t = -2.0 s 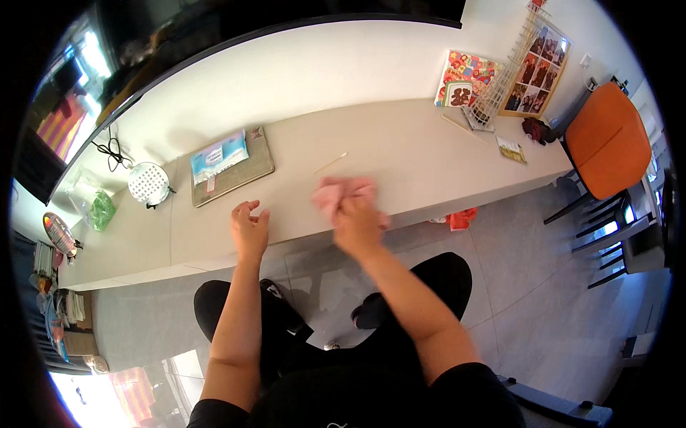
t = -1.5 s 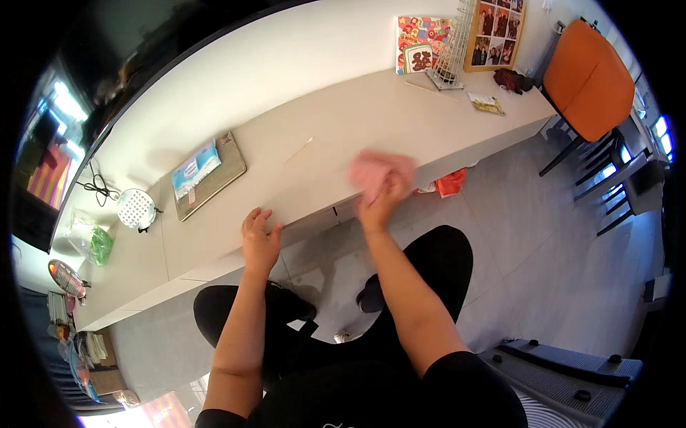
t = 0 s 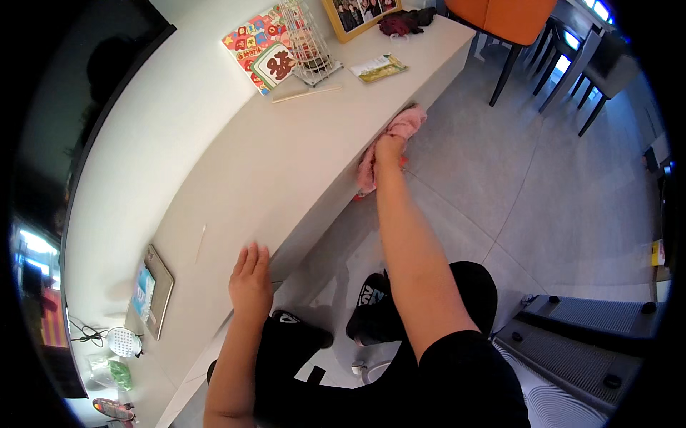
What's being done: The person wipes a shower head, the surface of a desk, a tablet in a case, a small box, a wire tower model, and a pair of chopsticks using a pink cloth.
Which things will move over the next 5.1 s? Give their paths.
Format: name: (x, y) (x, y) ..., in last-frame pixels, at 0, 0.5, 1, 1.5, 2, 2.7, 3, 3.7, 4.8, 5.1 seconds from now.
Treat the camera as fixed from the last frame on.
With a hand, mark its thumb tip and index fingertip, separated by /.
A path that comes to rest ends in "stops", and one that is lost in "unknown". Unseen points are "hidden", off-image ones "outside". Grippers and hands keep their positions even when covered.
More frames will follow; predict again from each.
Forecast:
pink cloth: (397, 134) (291, 285) (256, 217) (320, 115) (250, 140) (340, 80) (325, 87) (314, 84) (314, 84) (337, 92)
colorful cartoon canvas picture: (264, 50) (264, 50) (264, 50) (264, 50) (264, 50) (264, 50) (264, 50) (273, 53) (214, 151) (224, 158)
left hand: (261, 270)/(263, 249) (260, 267)/(262, 249) (273, 255)/(268, 243) (288, 264)/(276, 265) (280, 241)/(269, 250) (307, 175)/(294, 179) (299, 143)/(289, 146) (266, 89)/(252, 92) (198, 195)/(195, 191) (202, 209)/(196, 204)
right hand: (376, 136)/(377, 132) (293, 265)/(296, 254) (294, 224)/(282, 209) (356, 149)/(347, 134) (297, 178)/(291, 168) (341, 155)/(334, 135) (332, 92)/(335, 72) (293, 85)/(291, 68) (247, 139)/(239, 107) (337, 144)/(317, 114)

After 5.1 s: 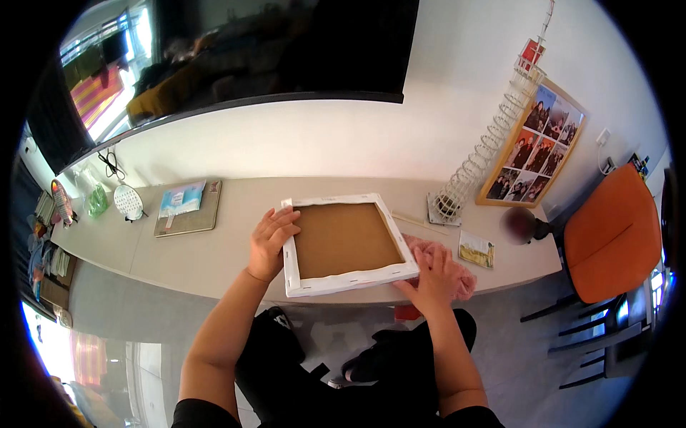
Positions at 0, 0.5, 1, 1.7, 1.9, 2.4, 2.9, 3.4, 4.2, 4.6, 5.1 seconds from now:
pink cloth: (442, 267) (368, 349) (484, 259) (407, 268) (368, 248) (315, 238) (324, 239) (284, 215) (328, 233) (350, 179) (364, 178)
colorful cartoon canvas picture: (345, 242) (366, 247) (353, 248) (340, 252) (366, 267) (354, 266) (263, 177) (267, 164) stops
left hand: (292, 232)/(293, 228) (300, 251)/(309, 246) (311, 271)/(315, 259) (301, 254)/(311, 246) (329, 259)/(339, 252) (308, 244)/(320, 238) (229, 189)/(239, 179) (240, 177)/(245, 167) (295, 230)/(288, 214) (291, 244)/(288, 226) (308, 240)/(305, 219)
right hand: (407, 277)/(416, 248) (380, 343)/(391, 314) (474, 264)/(490, 247) (416, 261)/(417, 234) (363, 245)/(367, 216) (332, 237)/(334, 211) (329, 231)/(348, 199) (295, 210)/(310, 188) (325, 253)/(322, 233) (348, 193)/(351, 184) (370, 183)/(372, 184)

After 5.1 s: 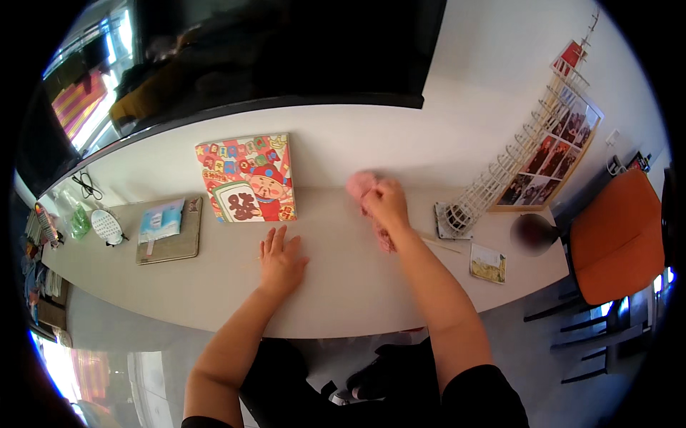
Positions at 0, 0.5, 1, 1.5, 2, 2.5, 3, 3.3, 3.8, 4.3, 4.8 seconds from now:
pink cloth: (367, 195) (351, 208) (337, 216) (403, 187) (362, 208) (323, 217) (298, 246) (296, 266) (335, 274) (367, 222) (335, 266)
flat wooden spatula: (437, 243) (437, 243) (409, 227) (383, 213) (284, 265) (245, 280) (225, 278) (226, 279) (213, 266) (222, 265) (222, 265)
long cotton swab: (250, 261) (250, 261) (250, 261) (250, 261) (250, 261) (250, 261) (250, 261) (250, 261) (250, 261) (269, 259) (275, 277)
left hand: (303, 261)/(298, 239) (288, 254)/(285, 238) (324, 263)/(321, 255) (391, 240)/(376, 234) (293, 286)/(284, 288) (268, 291)/(262, 293) (247, 285)/(244, 287) (243, 286)/(240, 287) (223, 273)/(213, 267) (272, 257)/(267, 256) (277, 259)/(282, 253)
right hand: (370, 194)/(372, 193) (351, 214)/(352, 207) (353, 210)/(351, 202) (409, 200)/(416, 185) (360, 222)/(364, 207) (330, 235)/(325, 219) (303, 262)/(297, 247) (301, 271)/(297, 259) (339, 288)/(330, 278) (371, 222)/(364, 207) (340, 286)/(326, 269)

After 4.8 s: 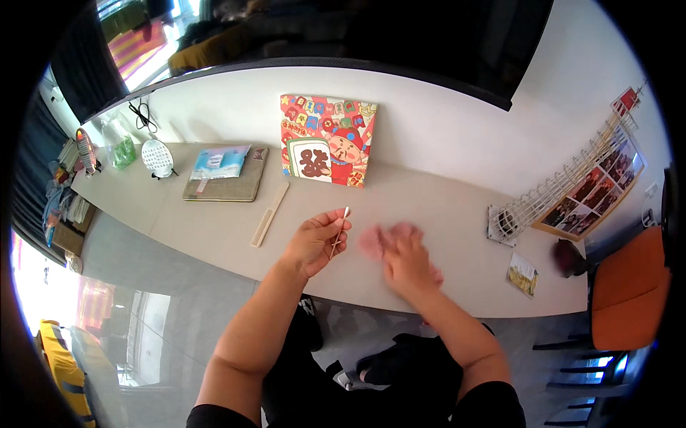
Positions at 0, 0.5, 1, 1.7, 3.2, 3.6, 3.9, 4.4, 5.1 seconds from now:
pink cloth: (388, 240) (357, 224) (336, 213) (386, 318) (489, 287) (489, 274) (485, 281) stops
long cotton swab: (339, 232) (331, 223) (286, 202) (327, 218) (324, 231) stops
yellow and white packet: (522, 274) (522, 274) (522, 274) (522, 274) (517, 274) (530, 279) (461, 255) (234, 179) (219, 179)
left hand: (340, 218)/(346, 214) (330, 221)/(328, 216) (289, 202)/(293, 202) (321, 217)/(318, 210) (493, 282)/(502, 272) (500, 297)/(494, 285) (447, 269)/(445, 268) (240, 188)/(250, 183) (472, 216)/(459, 201)
right hand: (388, 260)/(380, 240) (355, 236)/(348, 213) (333, 223)/(326, 202) (408, 321)/(402, 309) (515, 282)/(522, 262) (532, 277)/(523, 275) (484, 278)/(471, 279) (317, 237)/(319, 217) (524, 240)/(536, 227)

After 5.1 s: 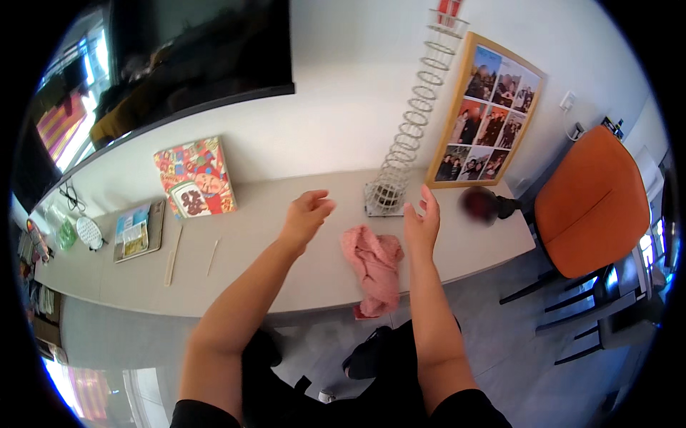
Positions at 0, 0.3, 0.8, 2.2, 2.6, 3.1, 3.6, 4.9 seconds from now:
pink cloth: (374, 264) (374, 264) (399, 248) (379, 240) (379, 240) (284, 185) (381, 180) (339, 208)
wire tower model: (416, 116) (415, 111) (377, 130) (213, 158) (214, 177) stops
left hand: (332, 203)/(323, 194) (397, 193)/(369, 160) (363, 213)/(340, 181) (265, 248)/(243, 221) (253, 250)/(213, 224) (329, 248)/(306, 223) (345, 233)/(330, 214) (280, 289)/(275, 280)
right hand: (405, 206)/(417, 189) (393, 235)/(401, 212) (408, 253)/(405, 234) (274, 272)/(275, 230) (315, 254)/(317, 220) (285, 199)/(277, 191) (386, 185)/(385, 177) (352, 223)/(345, 207)

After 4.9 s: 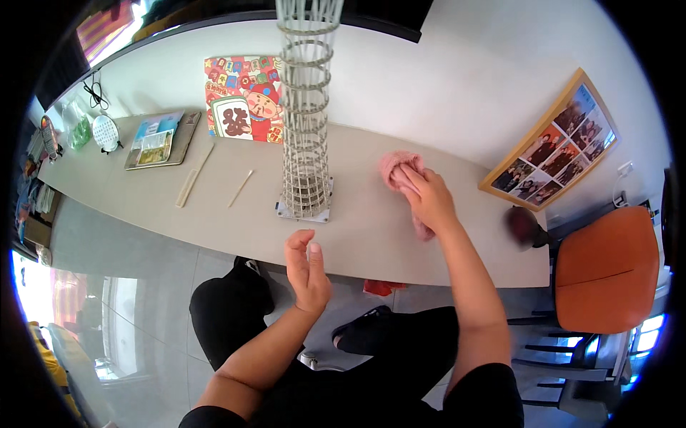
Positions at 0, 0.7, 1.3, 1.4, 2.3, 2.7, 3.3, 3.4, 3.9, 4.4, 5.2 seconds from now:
pink cloth: (403, 178) (337, 265) (426, 227) (442, 211) (429, 232) (537, 278) (408, 231) (414, 225) (426, 248) stops
wire tower model: (307, 112) (307, 112) (307, 112) (307, 112) (307, 112) (307, 112) (307, 112) (307, 85) (405, 60) (489, 61) (476, 71)
left hand: (315, 245)/(311, 233) (277, 233)/(284, 225) (307, 248)/(306, 236) (305, 248)/(304, 236) (366, 249)/(366, 241) (374, 255)/(373, 247) (313, 196)/(268, 174) (326, 193)/(278, 160) (361, 188)/(323, 157) (430, 156)/(411, 125) (421, 165)/(402, 134)
right hand: (406, 197)/(403, 178) (357, 277)/(346, 272) (434, 223)/(428, 211) (443, 210)/(437, 198) (435, 247)/(428, 235) (525, 286)/(530, 278) (407, 251)/(408, 236) (409, 236)/(413, 222) (341, 180)/(388, 137) (432, 130)/(462, 114) (423, 135)/(449, 120)

